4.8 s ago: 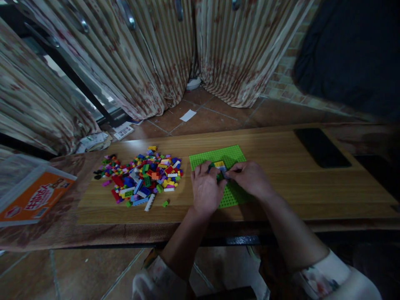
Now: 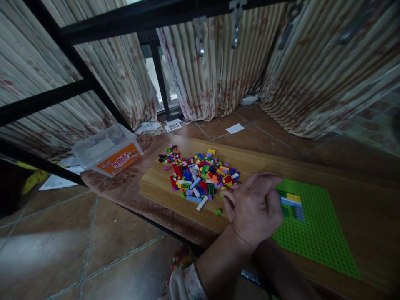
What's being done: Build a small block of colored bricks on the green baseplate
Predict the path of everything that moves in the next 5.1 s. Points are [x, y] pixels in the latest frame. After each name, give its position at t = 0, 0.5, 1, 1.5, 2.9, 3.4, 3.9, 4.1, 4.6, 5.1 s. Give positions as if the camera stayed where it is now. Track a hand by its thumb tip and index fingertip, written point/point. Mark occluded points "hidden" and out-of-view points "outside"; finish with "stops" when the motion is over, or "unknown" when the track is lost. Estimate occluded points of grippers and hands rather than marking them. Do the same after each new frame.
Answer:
left hand: [270, 189]/[288, 182] [260, 184]/[276, 179] [256, 176]/[266, 170] [283, 196]/[289, 189] [266, 174]/[271, 169] [260, 186]/[269, 179] [257, 191]/[270, 181] [254, 189]/[267, 181] [251, 185]/[265, 178] [234, 176]/[239, 167]

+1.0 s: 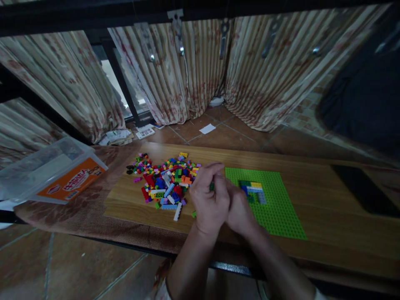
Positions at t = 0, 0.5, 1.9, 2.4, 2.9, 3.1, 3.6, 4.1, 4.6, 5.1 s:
light grey brick: hidden hidden hidden hidden hidden hidden hidden [210, 171] [260, 186] [272, 190]
left hand: [220, 174]/[227, 168] [247, 187]/[251, 180] [230, 171]/[233, 165] [225, 184]/[232, 175] [221, 189]/[230, 178] [218, 188]/[227, 178] [215, 185]/[226, 176] [200, 179]/[204, 169] [255, 183]/[258, 191] [271, 190]/[264, 185]
right hand: [211, 194]/[209, 181] [271, 183]/[267, 192] [225, 209]/[220, 206] unknown

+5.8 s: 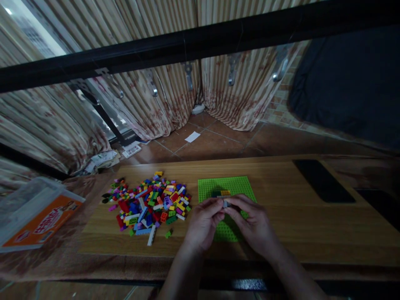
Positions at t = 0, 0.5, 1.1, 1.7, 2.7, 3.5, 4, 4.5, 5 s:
light grey brick: [226, 203] [239, 196] [223, 202] stops
left hand: [224, 201]/[223, 202] [188, 190]/[187, 188] [167, 194]/[170, 190] [194, 196]/[197, 192] [216, 209]/[221, 202] stops
right hand: [226, 210]/[221, 202] [238, 197]/[237, 189] [226, 206]/[223, 200] [228, 201]/[227, 198] [229, 202]/[226, 198] stops

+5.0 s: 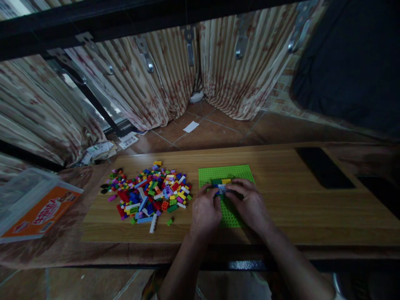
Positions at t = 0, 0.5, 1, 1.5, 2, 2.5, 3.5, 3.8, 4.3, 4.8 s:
left hand: [217, 197]/[220, 189] [221, 204]/[222, 191] [223, 208]/[222, 191] [220, 208]/[222, 190] [200, 195]/[206, 183] [195, 192]/[201, 183] [161, 184]/[165, 180] [153, 185]/[157, 180] [98, 193]/[99, 187] [97, 193]/[96, 188]
right hand: [228, 192]/[225, 188] [237, 193]/[227, 191] [237, 202]/[228, 194] [240, 196]/[229, 191] [231, 194]/[226, 190] [227, 199]/[220, 194] [232, 196]/[227, 191] [208, 209]/[203, 206] [186, 207]/[183, 204] [167, 194]/[167, 191]

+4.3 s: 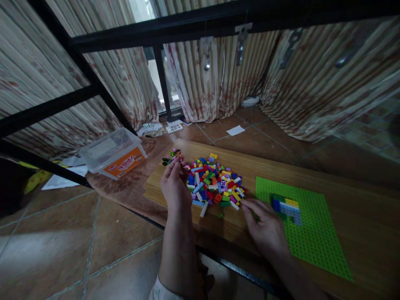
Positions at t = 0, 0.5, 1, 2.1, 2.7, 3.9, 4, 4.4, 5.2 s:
left hand: [182, 162]/[180, 158] [181, 162]/[178, 157] [190, 162]/[187, 158] [283, 215]/[285, 213] [283, 218]/[287, 215] [283, 220]/[286, 217] [282, 221]/[286, 217] [285, 223]/[290, 218] [286, 230]/[285, 222]
right hand: [244, 207]/[239, 202] [222, 186]/[221, 183] [222, 189]/[219, 189] [310, 223]/[294, 214] [297, 220]/[288, 207] [295, 219]/[286, 211] stops

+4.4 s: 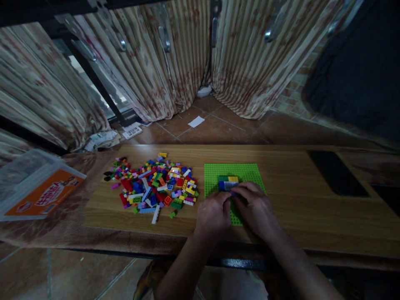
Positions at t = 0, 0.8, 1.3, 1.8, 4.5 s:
left hand: [228, 202]/[233, 196] [230, 207]/[231, 200] [232, 207]/[232, 198] [232, 209]/[234, 196] [237, 217]/[245, 213]
right hand: [235, 196]/[229, 192] [235, 196]/[228, 191] [236, 195]/[230, 186] [238, 193]/[236, 184] [180, 214]/[179, 205]

